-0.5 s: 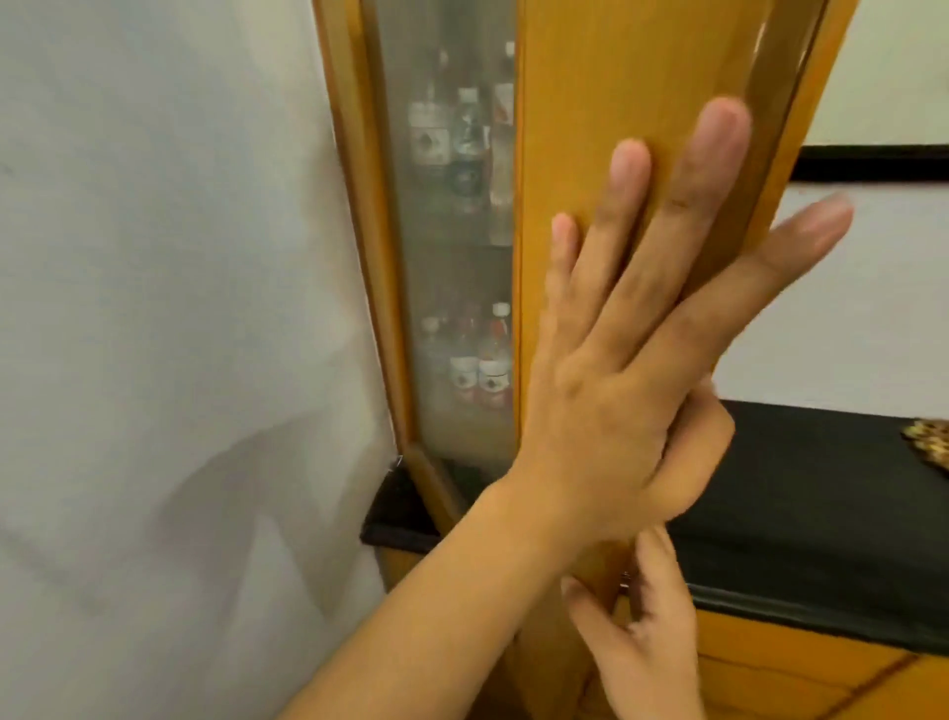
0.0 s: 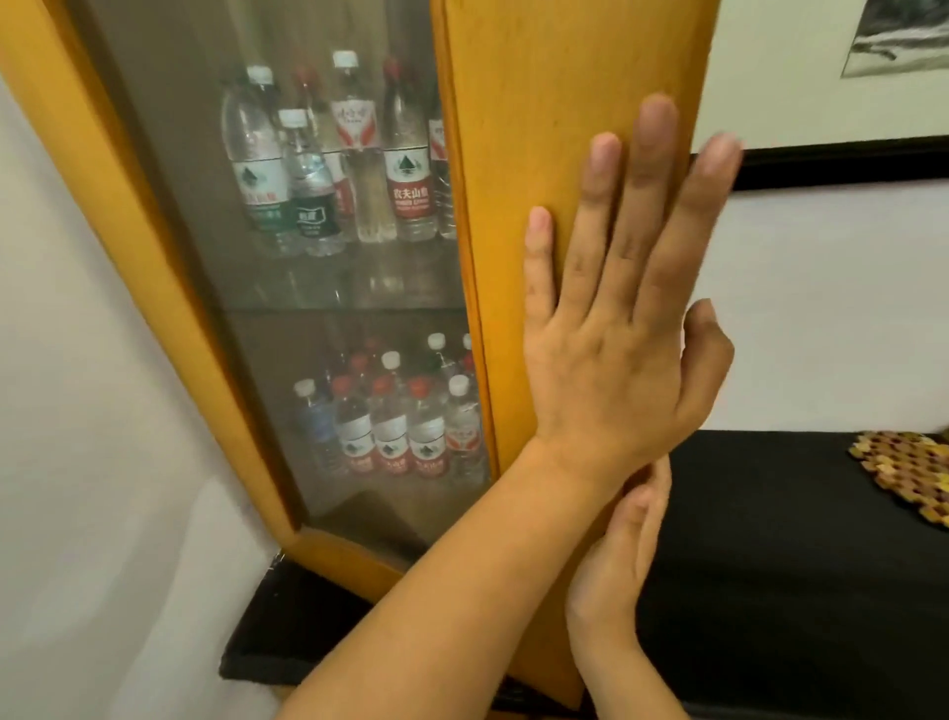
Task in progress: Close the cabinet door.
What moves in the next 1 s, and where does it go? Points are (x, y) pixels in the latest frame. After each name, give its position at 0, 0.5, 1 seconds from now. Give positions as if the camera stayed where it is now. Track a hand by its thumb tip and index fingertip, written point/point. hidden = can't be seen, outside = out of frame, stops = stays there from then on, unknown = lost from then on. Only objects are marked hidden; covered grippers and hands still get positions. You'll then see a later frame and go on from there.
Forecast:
wooden cabinet door with glass panel: (393, 297) (442, 248) (425, 258)
left hand: (682, 278)/(678, 157) (650, 210)/(637, 136) (640, 217)/(634, 147)
right hand: (649, 475)/(648, 419) (663, 368)/(685, 347) (640, 354)/(634, 334)

